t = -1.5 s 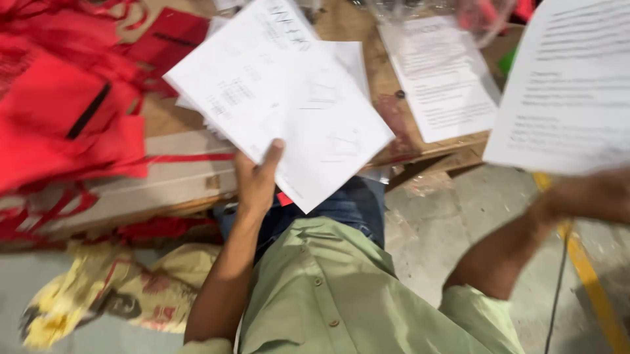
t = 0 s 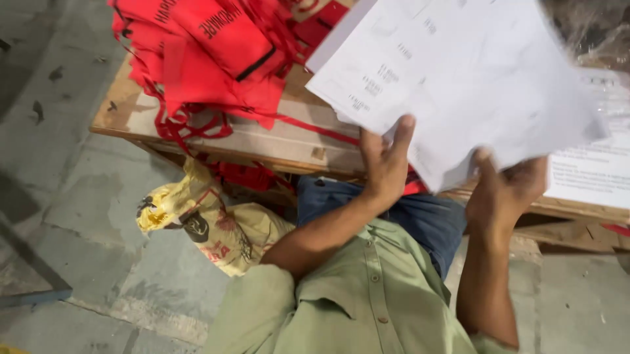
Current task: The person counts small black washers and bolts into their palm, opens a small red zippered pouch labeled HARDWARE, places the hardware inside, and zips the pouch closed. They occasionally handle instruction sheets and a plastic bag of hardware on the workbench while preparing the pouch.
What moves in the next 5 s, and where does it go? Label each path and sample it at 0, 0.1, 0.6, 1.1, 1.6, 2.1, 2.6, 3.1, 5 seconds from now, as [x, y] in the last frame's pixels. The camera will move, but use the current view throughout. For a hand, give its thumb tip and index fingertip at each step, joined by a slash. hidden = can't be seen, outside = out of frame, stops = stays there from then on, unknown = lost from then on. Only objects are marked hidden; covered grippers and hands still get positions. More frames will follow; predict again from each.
white assembly diagram sheet: [453, 84] [469, 70] [443, 59] [437, 51] [447, 51] [476, 35] [466, 85] [469, 128] [448, 141]
white care instructions text sheet: [463, 88] [479, 75] [446, 62] [441, 54] [450, 50] [486, 36] [466, 85] [469, 128] [448, 141]
left hand: [404, 118]/[382, 97] [393, 95]/[338, 68] [382, 44]/[373, 21] [370, 31]/[363, 9] [349, 19]/[358, 14] [445, 77]/[459, 31] [433, 59]/[448, 38] [442, 70]/[451, 54] [408, 161]/[416, 156]
right hand: [489, 146]/[526, 119] [522, 119]/[550, 106] [505, 80]/[520, 63] [510, 72]/[527, 57] [565, 37]/[558, 31] [455, 74]/[467, 60] [525, 70]/[562, 37] [522, 86]/[522, 92] [480, 186]/[468, 160]

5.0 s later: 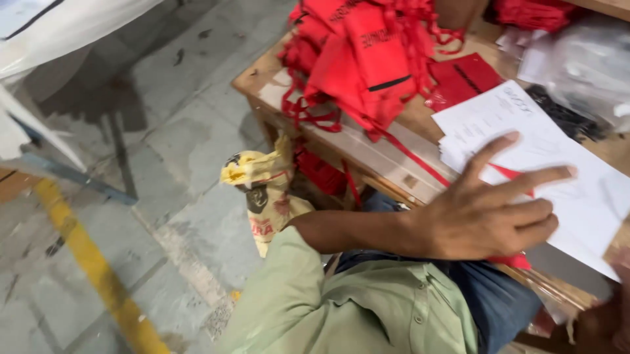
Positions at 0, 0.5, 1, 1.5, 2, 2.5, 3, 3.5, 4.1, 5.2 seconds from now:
white assembly diagram sheet: [581, 221] [534, 264] [565, 231] [550, 256] [547, 264] [551, 270] [578, 288] [573, 282] [572, 303] [522, 272]
white care instructions text sheet: [581, 221] [534, 264] [565, 231] [550, 256] [547, 264] [551, 270] [578, 288] [573, 282] [572, 303] [522, 272]
left hand: [543, 215]/[556, 214] [516, 242]/[521, 231] [480, 208]/[514, 206] [519, 247]/[520, 246] [536, 258]/[551, 247] [530, 258]/[541, 245] [528, 271]/[533, 256] [530, 262]/[540, 248] [520, 278]/[525, 263] [484, 241]/[493, 243]

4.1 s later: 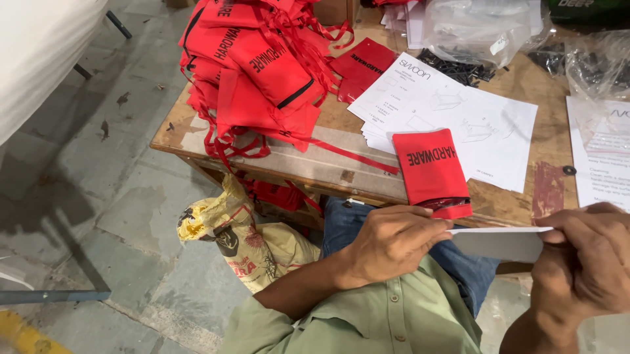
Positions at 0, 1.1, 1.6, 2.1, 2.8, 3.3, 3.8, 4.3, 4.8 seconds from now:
white assembly diagram sheet: [497, 243] [457, 226] [484, 265] [477, 232] [447, 232] [446, 239] [448, 237] [438, 233] [443, 233]
white care instructions text sheet: [497, 243] [457, 226] [484, 265] [477, 232] [447, 232] [446, 239] [448, 237] [438, 233] [443, 233]
left hand: [448, 239]/[445, 225] [413, 215]/[424, 210] [436, 208]/[435, 202] [450, 190]/[450, 184] [452, 188]/[450, 184] [451, 192]/[453, 183] [447, 201]/[449, 193] [434, 201]/[439, 192] [435, 202]/[450, 191]
right hand: [540, 244]/[541, 218] [470, 265]/[481, 236] [494, 290]/[488, 281] [482, 262]/[488, 237] [455, 250]/[472, 225] [450, 254]/[455, 221] [463, 230]/[447, 231] [454, 230]/[436, 234] [458, 230]/[446, 224]

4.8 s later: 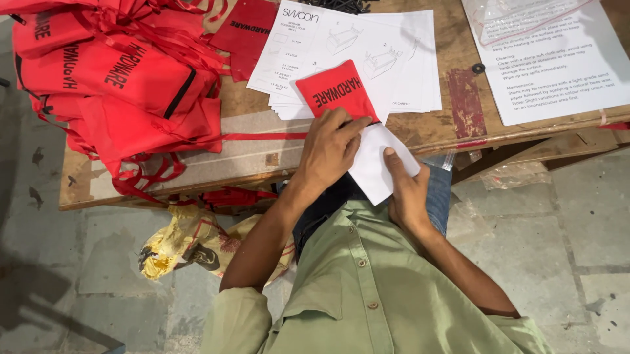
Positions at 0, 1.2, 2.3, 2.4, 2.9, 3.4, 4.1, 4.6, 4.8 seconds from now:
white assembly diagram sheet: [379, 161] [382, 147] [381, 136] [379, 137] [381, 139] [380, 144] [393, 126] stops
white care instructions text sheet: [379, 161] [382, 147] [381, 136] [379, 137] [381, 139] [380, 144] [393, 126] stops
left hand: [357, 136]/[366, 119] [362, 126]/[363, 118] [356, 157]/[350, 131] [351, 154]/[345, 125] [377, 134]/[344, 89] [367, 132]/[369, 116] [379, 138]/[381, 121] [374, 125]/[377, 117] [375, 128]/[378, 123]
right hand: [389, 153]/[379, 151] [404, 133]/[388, 137] [403, 123]/[394, 124] [401, 125]/[398, 124] [396, 128]/[396, 128] [387, 122]/[390, 127] [388, 133]/[385, 137] [372, 144]/[372, 150] [374, 142]/[376, 160]

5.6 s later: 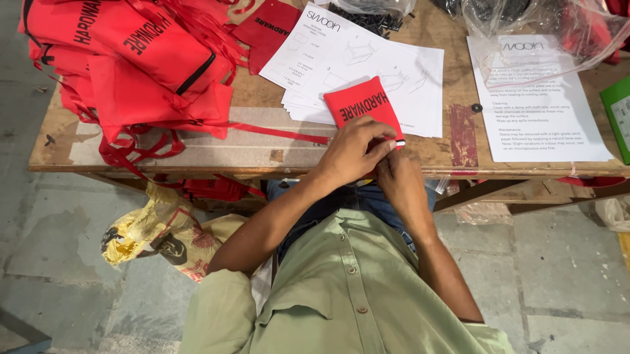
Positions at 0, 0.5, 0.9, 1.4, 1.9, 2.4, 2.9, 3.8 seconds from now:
white care instructions text sheet: [399, 144] [384, 154] hidden hidden hidden hidden hidden hidden
red zippered HARDWARE pouch: [364, 120] [365, 126] [364, 124] [365, 127] [368, 127] [368, 131] stops
left hand: [390, 141]/[390, 134] [388, 142]/[391, 125] [391, 148]/[389, 129] [386, 152]/[385, 151] [381, 182]/[361, 168] [365, 176]/[358, 152] [365, 179]/[360, 161] [362, 184]/[358, 164]
right hand: [380, 153]/[383, 162] [397, 170]/[398, 163] [420, 166]/[405, 148] [416, 155]/[403, 145] [393, 159]/[400, 155] [398, 161]/[401, 158] [380, 188]/[374, 165] [387, 177]/[393, 162]

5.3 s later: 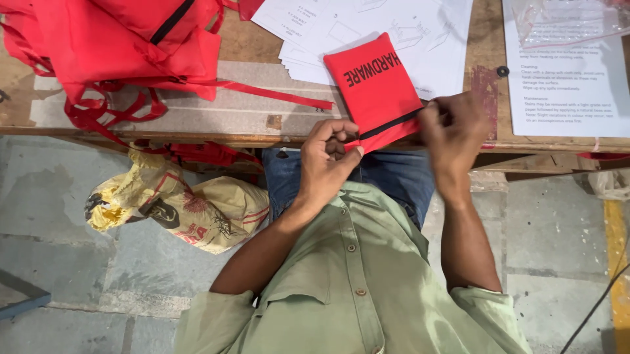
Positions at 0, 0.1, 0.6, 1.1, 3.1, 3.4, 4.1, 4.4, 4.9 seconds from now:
red zippered HARDWARE pouch: [376, 92] [376, 92] [414, 123] [383, 123] hidden hidden hidden hidden hidden
left hand: [363, 151]/[358, 129] [363, 150]/[358, 128] [400, 126]/[401, 104] [383, 161]/[379, 139] [359, 196]/[365, 177] [363, 201]/[368, 185] [359, 198]/[362, 187] [374, 202]/[379, 190] [372, 206]/[376, 192]
right hand: [416, 115]/[420, 114] [434, 106]/[436, 108] [480, 100]/[470, 108] [392, 151]/[395, 144] unknown

